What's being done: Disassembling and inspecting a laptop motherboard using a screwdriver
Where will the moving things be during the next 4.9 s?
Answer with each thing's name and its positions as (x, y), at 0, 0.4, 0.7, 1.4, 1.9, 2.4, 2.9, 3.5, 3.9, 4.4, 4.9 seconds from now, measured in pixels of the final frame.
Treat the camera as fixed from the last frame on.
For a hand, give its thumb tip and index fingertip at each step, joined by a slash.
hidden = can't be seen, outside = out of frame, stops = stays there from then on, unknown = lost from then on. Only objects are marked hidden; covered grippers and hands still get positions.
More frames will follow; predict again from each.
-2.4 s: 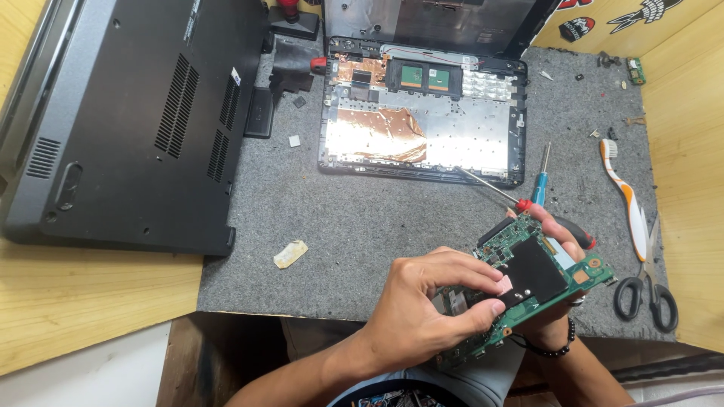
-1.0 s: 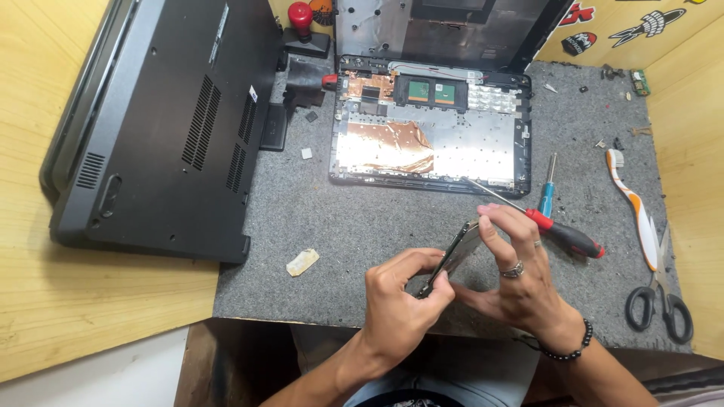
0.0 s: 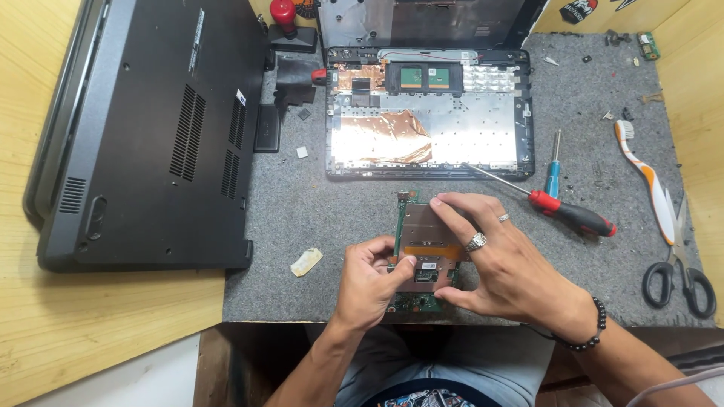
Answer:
green laptop motherboard: (425, 256) (428, 256) (427, 257) (421, 256) (421, 256) (421, 256) (421, 256) (422, 255) (425, 254) (433, 255) (441, 249)
metal heatsink plate with copper strip: (431, 243) (434, 243) (432, 244) (426, 244) (425, 245) (425, 244) (426, 243) (426, 242) (429, 242) (442, 243) (452, 241)
left hand: (416, 257)/(421, 253) (420, 259)/(416, 253) (420, 258)/(416, 254) (415, 260)/(417, 250) (418, 259)/(416, 249) (417, 257)/(415, 244) (418, 256)/(417, 244) (419, 255)/(420, 249) (422, 258)/(417, 251) (408, 247)/(417, 244) (418, 240)/(425, 237)
right hand: (435, 290)/(434, 205) (437, 287)/(437, 203) (438, 285)/(436, 203) (435, 292)/(427, 205) (436, 288)/(426, 206) (436, 289)/(426, 204) (437, 287)/(427, 201) (439, 284)/(428, 202) (441, 282)/(434, 199) (445, 279)/(450, 205) (452, 276)/(463, 204)

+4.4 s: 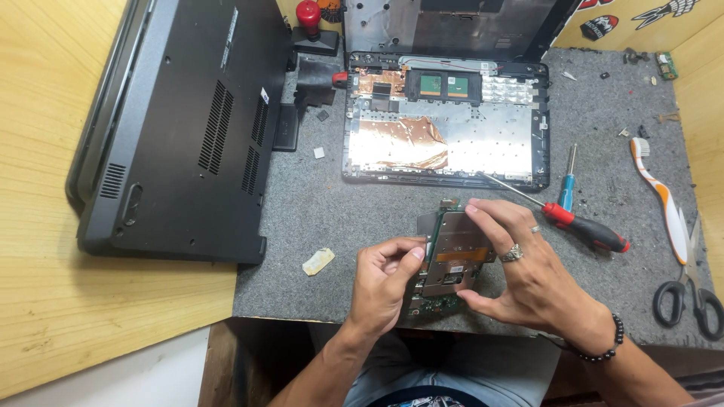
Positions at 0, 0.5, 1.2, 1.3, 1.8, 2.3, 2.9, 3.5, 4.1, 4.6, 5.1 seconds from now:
green laptop motherboard: (448, 260) (457, 255) (453, 253) (455, 253) (453, 254) (457, 251) (457, 252) (464, 254) (465, 254) (467, 260) (468, 263)
metal heatsink plate with copper strip: (458, 249) (470, 249) (466, 246) (468, 246) (463, 244) (464, 239) (469, 242) (476, 248) (481, 246) (495, 252) (496, 255)
small black and silver plate with pink pad: (427, 230) (438, 221) (432, 222) (427, 221) (428, 218) (425, 214) (422, 210) hidden hidden hidden hidden
left hand: (423, 251)/(432, 249) (434, 244)/(441, 242) (425, 241)/(429, 235) (419, 238)/(424, 235) (425, 237)/(431, 235) (444, 254)/(440, 230) (428, 232)/(434, 246) (446, 247)/(436, 261) (447, 249)/(453, 256) (447, 251)/(447, 260) (458, 246)/(471, 244)
right hand: (458, 285)/(470, 211) (466, 282)/(483, 211) (462, 278)/(484, 209) (464, 277)/(486, 209) (465, 279)/(477, 203) (465, 278)/(475, 200) (466, 286)/(474, 204) (463, 291)/(478, 208) (465, 293)/(481, 207) (465, 277)/(483, 204) (487, 232)/(483, 213)

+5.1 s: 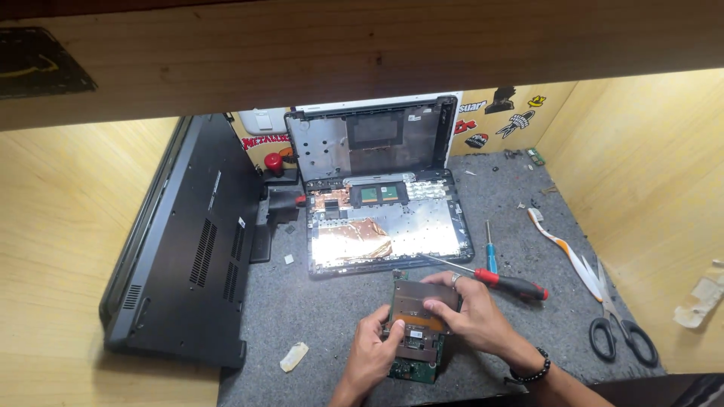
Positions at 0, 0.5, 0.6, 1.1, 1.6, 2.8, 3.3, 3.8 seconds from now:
green laptop motherboard: (416, 332) (416, 335) (416, 334) (416, 333) (414, 331) (379, 273) (338, 270) (342, 286)
metal heatsink plate with copper strip: (422, 315) (419, 323) (419, 324) (417, 321) (420, 323) (462, 266) (510, 246) (510, 246)
small black and silver plate with pink pad: hidden hidden hidden hidden hidden (418, 307) (418, 307) (395, 278)
left hand: (404, 318)/(416, 315) (405, 327)/(413, 315) (404, 327)/(414, 317) (405, 326)/(415, 314) (400, 324)/(408, 304) (362, 254)/(369, 259) (352, 253)/(356, 270) (317, 291)/(360, 271)
right hand: (426, 303)/(421, 288) (428, 310)/(431, 303) (429, 310)/(431, 305) (431, 320)/(428, 305) (446, 303)/(440, 300) (514, 281)/(514, 267) (471, 282)/(480, 260) (395, 286)/(395, 270)

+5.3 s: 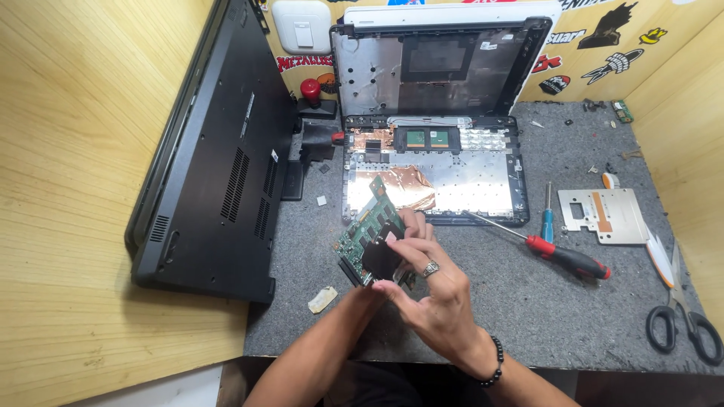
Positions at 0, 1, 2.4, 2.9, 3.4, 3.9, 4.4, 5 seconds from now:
green laptop motherboard: (372, 237) (392, 238) (397, 246) (396, 251) (399, 250) (401, 249) (406, 247) (409, 250)
small black and silver plate with pink pad: (382, 253) (394, 256) (415, 231) (410, 231) (413, 235) (416, 234) (422, 233) (425, 237)
left hand: (405, 230)/(412, 238) (374, 271)/(382, 282) (424, 231)/(421, 245) (423, 246)/(422, 253) (425, 253)/(421, 257) (426, 252)/(420, 255) (427, 253)/(426, 257) (431, 259)/(425, 260)
right hand: (375, 284)/(391, 242) (420, 259)/(394, 236) (419, 213)/(412, 204) (420, 221)/(412, 200) (419, 224)/(414, 209) (417, 228)/(415, 203) (429, 226)/(429, 202) (430, 229)/(432, 209)

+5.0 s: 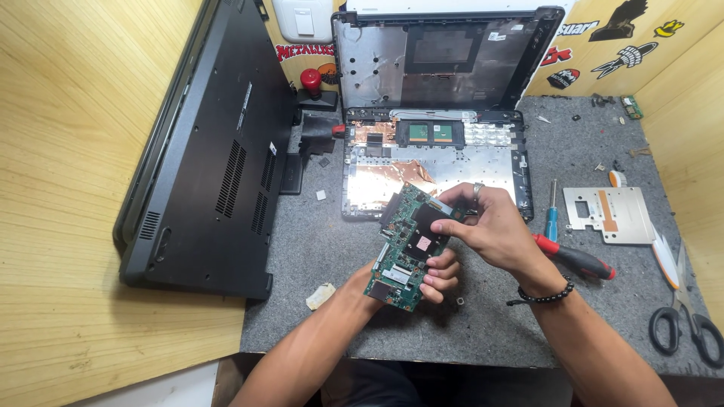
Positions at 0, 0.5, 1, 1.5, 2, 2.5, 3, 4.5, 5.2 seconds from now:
green laptop motherboard: (409, 246) (439, 237) (441, 259) (444, 259) stops
left hand: (431, 256)/(425, 257) (410, 207)/(417, 243) (434, 233)/(439, 236) (440, 236)/(448, 233) (435, 237)/(442, 234) (443, 235)/(452, 233) (439, 239)/(446, 233) (428, 232)/(437, 240) (427, 233)/(437, 238)
right hand: (431, 226)/(434, 204) (495, 231)/(470, 224) (471, 240)/(473, 245) (477, 243)/(475, 245) (469, 239)/(467, 242) (476, 243)/(474, 248) (479, 242)/(476, 248) (478, 243)/(474, 245) (481, 250)/(478, 251)

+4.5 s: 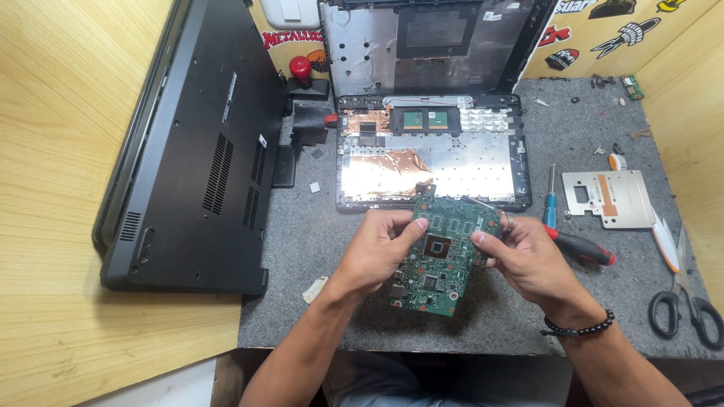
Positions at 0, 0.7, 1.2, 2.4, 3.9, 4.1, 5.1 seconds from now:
green laptop motherboard: (439, 252) (437, 255) (439, 258) (364, 236) (418, 261) (407, 256) (425, 278)
left hand: (421, 223)/(430, 231) (420, 223)/(430, 229) (431, 217)/(446, 223) (342, 206)/(339, 230) (397, 239)/(415, 252) (380, 238)/(396, 245) (408, 255)/(414, 278)
right hand: (473, 232)/(469, 235) (476, 240)/(473, 241) (480, 244)/(473, 212) (479, 282)/(475, 276) (432, 261)/(442, 258) (473, 246)/(469, 244) (438, 269)/(441, 265)

